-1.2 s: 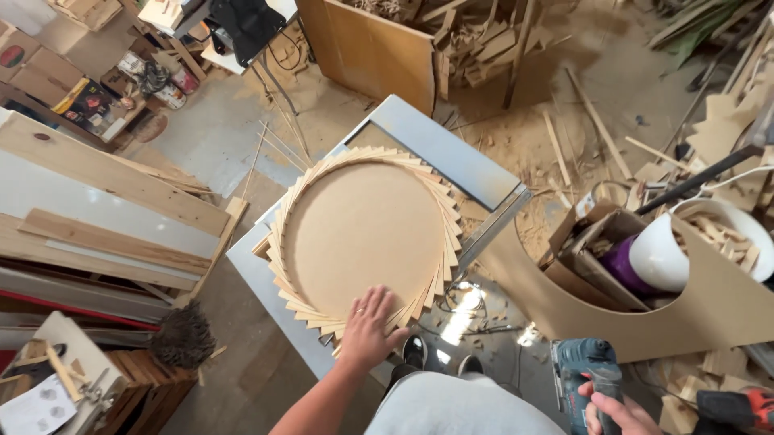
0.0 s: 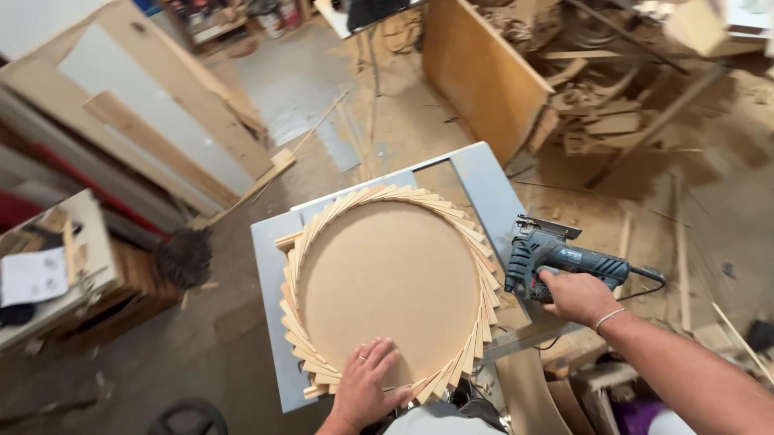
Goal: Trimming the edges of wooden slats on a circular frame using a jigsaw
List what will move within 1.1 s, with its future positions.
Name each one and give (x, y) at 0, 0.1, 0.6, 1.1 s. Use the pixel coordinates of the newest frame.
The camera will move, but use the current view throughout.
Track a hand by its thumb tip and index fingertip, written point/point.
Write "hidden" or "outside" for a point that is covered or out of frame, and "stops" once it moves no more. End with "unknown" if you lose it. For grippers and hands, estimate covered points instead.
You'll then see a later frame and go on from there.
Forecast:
blue jigsaw: (562, 260) (553, 249) (538, 244) (537, 250)
left hand: (414, 390)/(397, 355) (410, 382)/(392, 349) (396, 383)/(375, 387) (369, 367)/(353, 360)
right hand: (547, 310)/(547, 278) (540, 295)/(543, 271) (528, 289)/(534, 270) (534, 302)/(532, 266)

